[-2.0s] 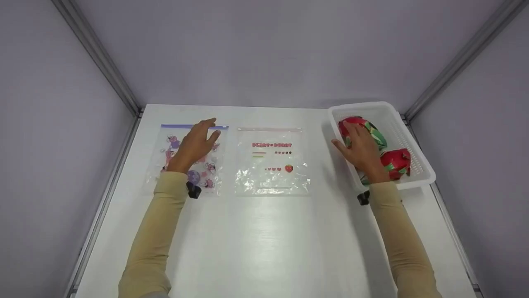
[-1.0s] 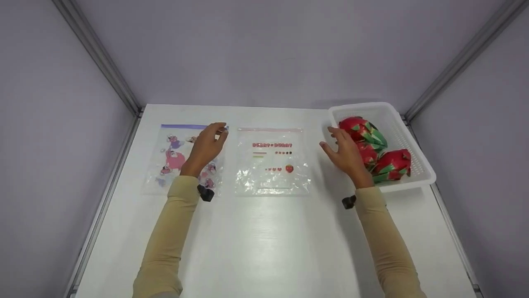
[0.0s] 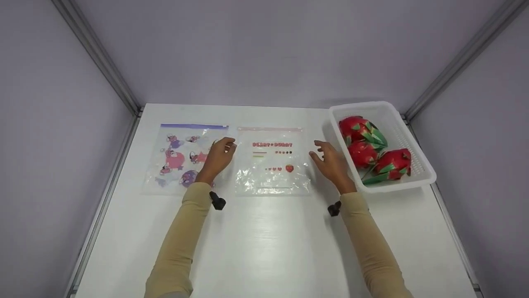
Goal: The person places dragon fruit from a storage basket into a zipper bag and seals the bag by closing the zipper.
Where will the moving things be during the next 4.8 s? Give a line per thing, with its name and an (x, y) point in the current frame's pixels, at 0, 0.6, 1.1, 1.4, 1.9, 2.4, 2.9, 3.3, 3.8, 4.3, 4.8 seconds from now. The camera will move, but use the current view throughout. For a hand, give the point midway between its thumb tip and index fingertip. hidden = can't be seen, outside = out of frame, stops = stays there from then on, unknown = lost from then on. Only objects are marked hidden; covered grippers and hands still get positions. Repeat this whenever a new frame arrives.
left hand: (237, 142) (238, 150) (238, 153) (239, 154) (239, 155) (241, 155) (240, 157) (239, 156) (239, 153) (240, 151) (241, 148)
right hand: (313, 147) (309, 153) (310, 157) (309, 158) (309, 159) (307, 159) (306, 163) (307, 162) (308, 159) (309, 159) (310, 150)

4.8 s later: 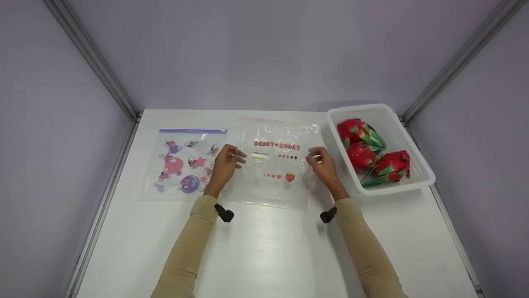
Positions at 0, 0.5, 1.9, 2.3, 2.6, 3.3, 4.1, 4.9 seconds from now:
left hand: (240, 152) (240, 149) (242, 136) (252, 136) (264, 135) (275, 132) stops
right hand: (309, 153) (311, 143) (303, 144) (301, 145) (299, 145) (295, 149) (291, 157) (281, 161)

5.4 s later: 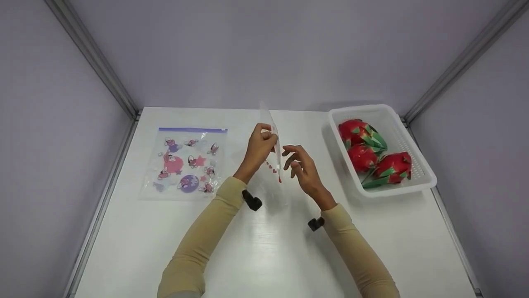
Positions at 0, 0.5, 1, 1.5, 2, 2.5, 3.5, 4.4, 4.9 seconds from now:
left hand: (276, 131) (280, 132) (287, 135) (287, 137) (290, 138) (282, 139) (261, 135) (254, 137) (257, 136)
right hand: (288, 154) (287, 144) (287, 140) (290, 140) (290, 143) (291, 144) (308, 137) stops

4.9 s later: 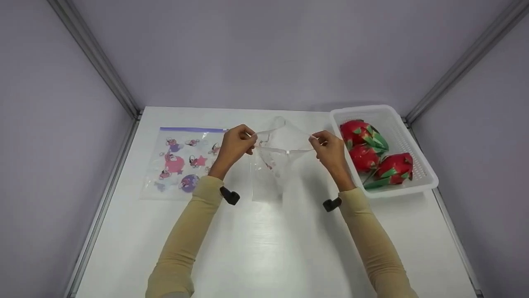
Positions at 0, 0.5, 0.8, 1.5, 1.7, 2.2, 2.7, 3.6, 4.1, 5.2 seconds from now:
left hand: (258, 136) (264, 134) (267, 133) (271, 134) (270, 134) (270, 133) stops
right hand: (312, 137) (305, 139) (302, 140) (303, 139) (307, 136) (320, 132) (335, 131) (359, 131) (366, 136) (363, 158)

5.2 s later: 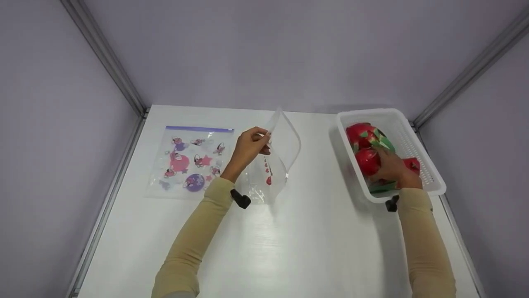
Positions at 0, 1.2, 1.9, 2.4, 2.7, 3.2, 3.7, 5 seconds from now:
red dragon fruit: (371, 161) (371, 162) (372, 156) (370, 152) (370, 150) (370, 146) (369, 145) (362, 139)
right hand: (369, 162) (367, 162) (370, 156) (372, 152) (371, 150) (370, 144) (367, 144) (357, 138)

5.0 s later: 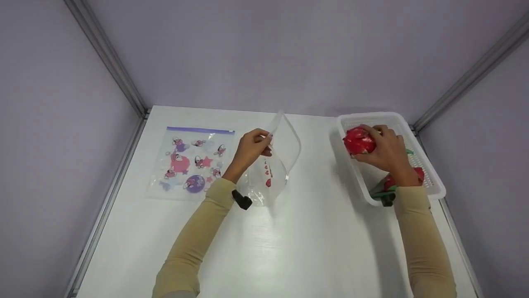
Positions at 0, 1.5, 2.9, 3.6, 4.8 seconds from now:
red dragon fruit: (362, 142) (341, 136) (324, 134) (312, 139) (300, 155)
left hand: (273, 136) (277, 137) (281, 139) (284, 139) (288, 141)
right hand: (357, 141) (338, 135) (320, 133) (309, 138) (294, 154)

